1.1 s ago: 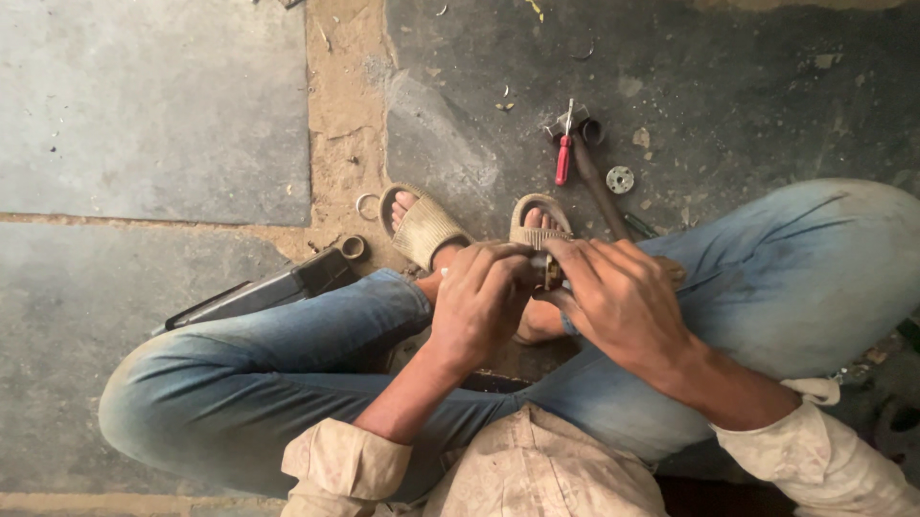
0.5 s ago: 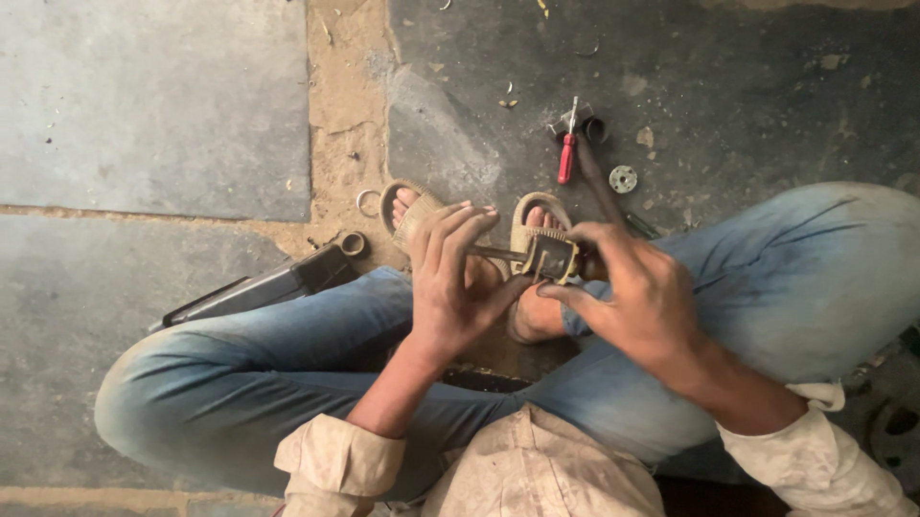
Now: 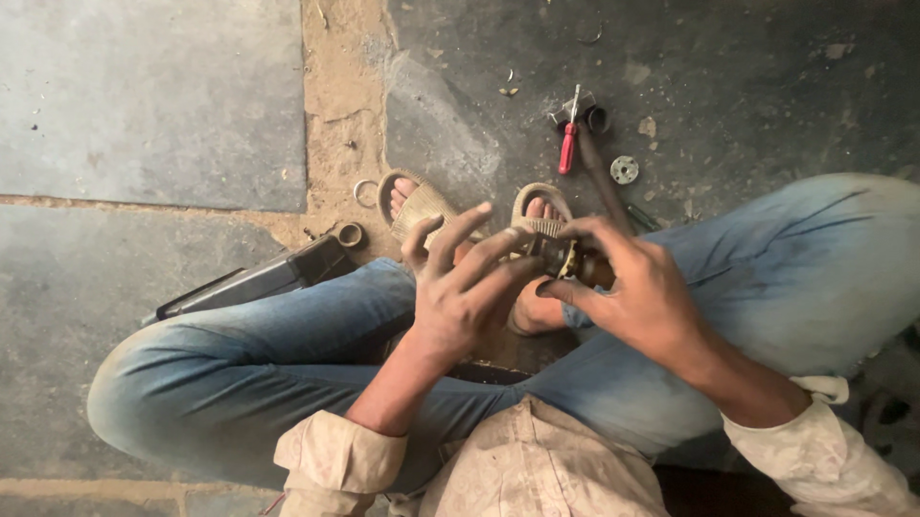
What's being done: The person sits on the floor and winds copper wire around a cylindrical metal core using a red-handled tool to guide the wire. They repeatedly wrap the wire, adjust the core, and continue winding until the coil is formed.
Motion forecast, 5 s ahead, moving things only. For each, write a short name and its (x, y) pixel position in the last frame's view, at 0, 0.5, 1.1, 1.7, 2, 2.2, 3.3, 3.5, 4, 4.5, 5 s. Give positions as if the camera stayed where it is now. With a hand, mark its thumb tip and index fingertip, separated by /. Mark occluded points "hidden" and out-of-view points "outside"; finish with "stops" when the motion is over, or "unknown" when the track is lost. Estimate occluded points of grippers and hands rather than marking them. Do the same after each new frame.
red-handled screwdriver: (568, 136) (568, 136) (568, 136) (560, 103) (539, 95) (447, 149) (469, 267) (475, 268) (497, 230) (518, 198) (636, 98)
copper coil bobbin: (553, 257) (551, 258) (524, 253) (489, 234) (478, 231) (436, 218) (389, 220) (395, 221) (422, 219) (433, 218) (416, 213)
amber-handled screwdriver: (575, 261) (544, 256) (521, 256) (495, 261) (486, 258) (449, 244) (408, 235) (413, 237) (440, 243) stops
black coil wrapping strip: (551, 256) (554, 258) (524, 252) (491, 234) (481, 231) (442, 218) (407, 223) (412, 223) (440, 214) (476, 197) (600, 114)
left hand: (525, 277)/(537, 259) (424, 210)/(422, 209) (500, 244)/(528, 229) (469, 232)/(510, 230) (462, 233)/(490, 211) (419, 226)/(440, 186) (426, 229)/(404, 185) (434, 229)/(411, 189) (436, 224)/(441, 192) (439, 226)/(454, 198) (422, 216)/(430, 181)
right hand: (549, 291)/(568, 232) (555, 293)/(563, 239) (523, 288)/(536, 236) (533, 121)/(567, 93) (513, 102)/(528, 95) (452, 159)/(459, 137) (475, 246)/(459, 252) (469, 245)/(461, 251) (455, 243)/(455, 197) (483, 206)/(488, 205) (611, 118)/(622, 92)

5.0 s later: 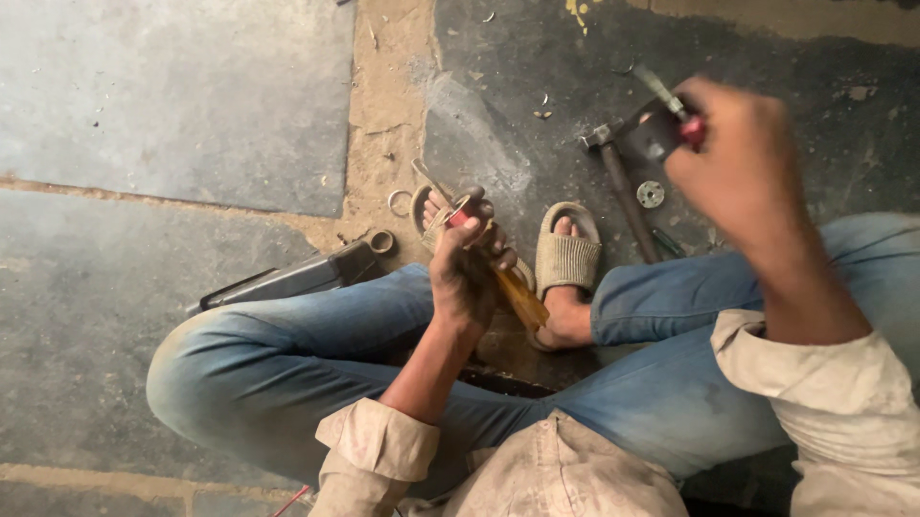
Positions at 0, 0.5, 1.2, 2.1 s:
red-handled screwdriver: (684, 121) (693, 94) (573, 160) (566, 193)
copper coil bobbin: (464, 220) (504, 226) (510, 223) (493, 222)
amber-handled screwdriver: (486, 251) (510, 256) (521, 251) hidden
black coil wrapping strip: (650, 134) (614, 51) hidden hidden
left hand: (472, 222)/(477, 191) (510, 246)/(513, 191) (536, 236)/(518, 211) (485, 202)/(502, 191)
right hand: (661, 138)/(673, 114) (666, 124)/(711, 72) (519, 218)/(523, 201) (510, 243)/(517, 227)

